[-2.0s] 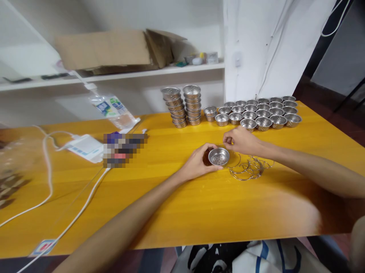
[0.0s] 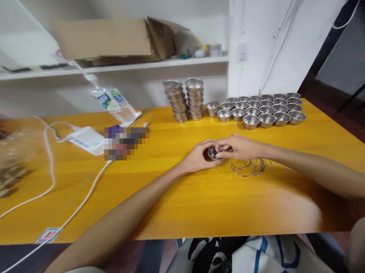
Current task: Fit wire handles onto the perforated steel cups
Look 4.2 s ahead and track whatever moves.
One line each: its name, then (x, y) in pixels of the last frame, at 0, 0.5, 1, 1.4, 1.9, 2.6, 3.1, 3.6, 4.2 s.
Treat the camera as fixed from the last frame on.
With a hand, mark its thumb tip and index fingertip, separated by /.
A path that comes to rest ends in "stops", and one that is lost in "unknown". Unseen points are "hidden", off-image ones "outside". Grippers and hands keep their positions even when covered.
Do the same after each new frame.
perforated steel cup: (214, 152) (213, 154) (212, 153) (215, 148) (235, 120) stops
perforated steel cup: (213, 107) (213, 107) (213, 107) (213, 107) (213, 107) (213, 107) (211, 108) (209, 106) (211, 139)
curved wire handle: (217, 151) (215, 153) (215, 152) (217, 147) (235, 119) (235, 121) hidden hidden hidden
left hand: (221, 161)/(220, 152) (218, 164)/(219, 150) (219, 165)/(218, 148) (219, 158)/(214, 137) (213, 151)/(213, 134) (214, 151)/(215, 137) (215, 151)/(216, 138) (215, 151)/(216, 137) (221, 151)/(209, 125)
right hand: (218, 157)/(220, 157) (219, 159)/(226, 158) (217, 160)/(222, 161) (220, 151)/(216, 138) (232, 116)/(231, 113) (236, 118)/(233, 115) (215, 109)/(214, 106) (207, 109)/(215, 105) (223, 143)/(222, 140)

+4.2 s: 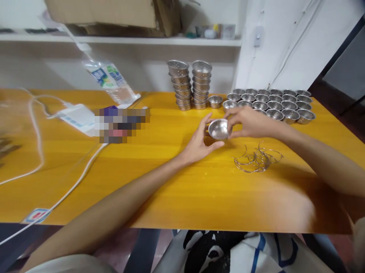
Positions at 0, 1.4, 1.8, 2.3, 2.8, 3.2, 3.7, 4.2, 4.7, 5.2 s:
perforated steel cup: (219, 130) (220, 137) (220, 138) (223, 142) (225, 143) (226, 144) (226, 143) (225, 144) (221, 143) (217, 144)
curved wire handle: hidden (234, 153) (232, 146) (231, 134) (227, 131) (226, 133) (223, 136) (223, 136) (221, 139) (217, 141)
left hand: (225, 144)/(215, 116) (223, 147)/(220, 129) (224, 148)/(219, 129) (228, 154)/(219, 133) (228, 159)/(218, 135) (228, 158)/(219, 135) (228, 158)/(218, 136) (228, 156)/(219, 140) (222, 154)/(224, 140) (223, 156)/(221, 144)
right hand: (228, 135)/(228, 133) (242, 150)/(237, 153) (243, 145)/(240, 147) (236, 131)/(233, 134) (233, 130)/(231, 133) (229, 133)/(228, 136) (224, 134)/(224, 137) (223, 133)/(221, 136) (222, 138)/(223, 141) (216, 145)/(222, 146)

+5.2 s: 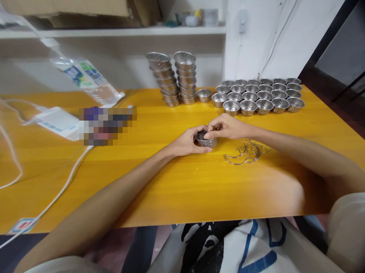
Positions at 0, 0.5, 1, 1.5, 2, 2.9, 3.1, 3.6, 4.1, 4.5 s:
perforated steel cup: (205, 139) (205, 139) (203, 132) (214, 109) stops
perforated steel cup: (204, 95) (204, 95) (204, 95) (204, 95) (204, 95) (213, 65) (236, 80) (221, 137) (215, 136) (215, 137)
curved wire handle: (205, 136) (206, 136) (204, 131) (215, 108) hidden hidden hidden hidden hidden hidden
left hand: (213, 150)/(211, 138) (213, 151)/(211, 138) (213, 143)/(205, 131) (205, 130)/(200, 114) (203, 132)/(200, 117) (204, 136)/(207, 124) (210, 133)/(212, 120) (219, 148)/(214, 119) (219, 147)/(216, 128) (220, 147)/(216, 128)
right hand: (203, 140)/(212, 140) (203, 141)/(211, 141) (209, 131)/(206, 120) (215, 104)/(212, 101) (215, 102)/(211, 95) (218, 63)/(215, 65) (241, 84)/(238, 86) (224, 146)/(229, 148) unknown

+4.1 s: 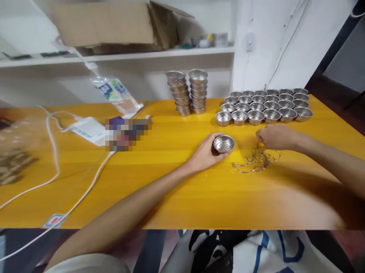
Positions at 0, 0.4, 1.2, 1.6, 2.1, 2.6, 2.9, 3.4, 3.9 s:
perforated steel cup: (224, 144) (224, 144) (226, 147) (226, 144) (227, 146) (229, 153) (229, 153) (230, 155) (231, 156)
curved wire handle: hidden (254, 148) (249, 150) (251, 145) (239, 139) (241, 138) (239, 142) (238, 144) (234, 146)
left hand: (228, 154)/(224, 136) (228, 155)/(224, 137) (230, 159)/(223, 136) (228, 155)/(223, 135) (230, 160)/(223, 136) (228, 163)/(234, 139) (228, 163)/(232, 138) (232, 166)/(233, 140) (236, 169)/(230, 144)

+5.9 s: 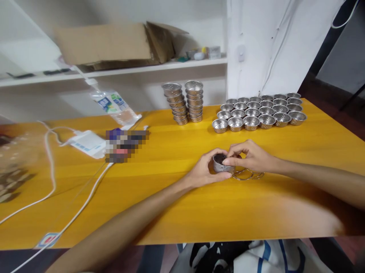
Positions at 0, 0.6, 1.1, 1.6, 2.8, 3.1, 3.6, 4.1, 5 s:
perforated steel cup: (223, 163) (222, 163) (222, 158) (227, 160) (299, 128) stops
left hand: (231, 176)/(228, 158) (231, 175)/(228, 159) (231, 170)/(226, 155) (234, 175)/(230, 149) (219, 157)/(223, 152) (220, 157)/(224, 153) (219, 158)/(224, 155) stops
right hand: (221, 165)/(227, 167) (221, 165)/(226, 169) (225, 159)/(223, 146) (230, 159)/(233, 162) (303, 122)/(303, 122) (298, 121)/(297, 116) (294, 123)/(287, 115) (294, 123)/(289, 119) (295, 123)/(294, 121)

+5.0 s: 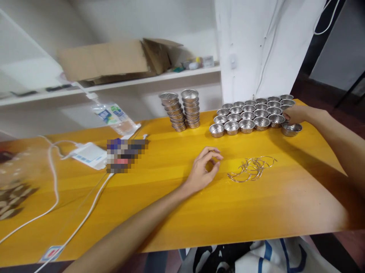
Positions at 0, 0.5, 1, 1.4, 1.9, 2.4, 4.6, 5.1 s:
perforated steel cup: (190, 95) (190, 95) (190, 95) (190, 95) (191, 94) (208, 125) (217, 159) (216, 158)
short stack of steel cups: (191, 105) (191, 105) (191, 105) (191, 105) (191, 105) (191, 105) (187, 103) (172, 134)
left hand: (218, 161)/(223, 161) (218, 162)/(222, 161) (218, 162)/(223, 162) (217, 161)/(221, 160) (196, 101)/(189, 100) (207, 129)/(199, 131) (222, 167)/(218, 164) (222, 167)/(219, 162)

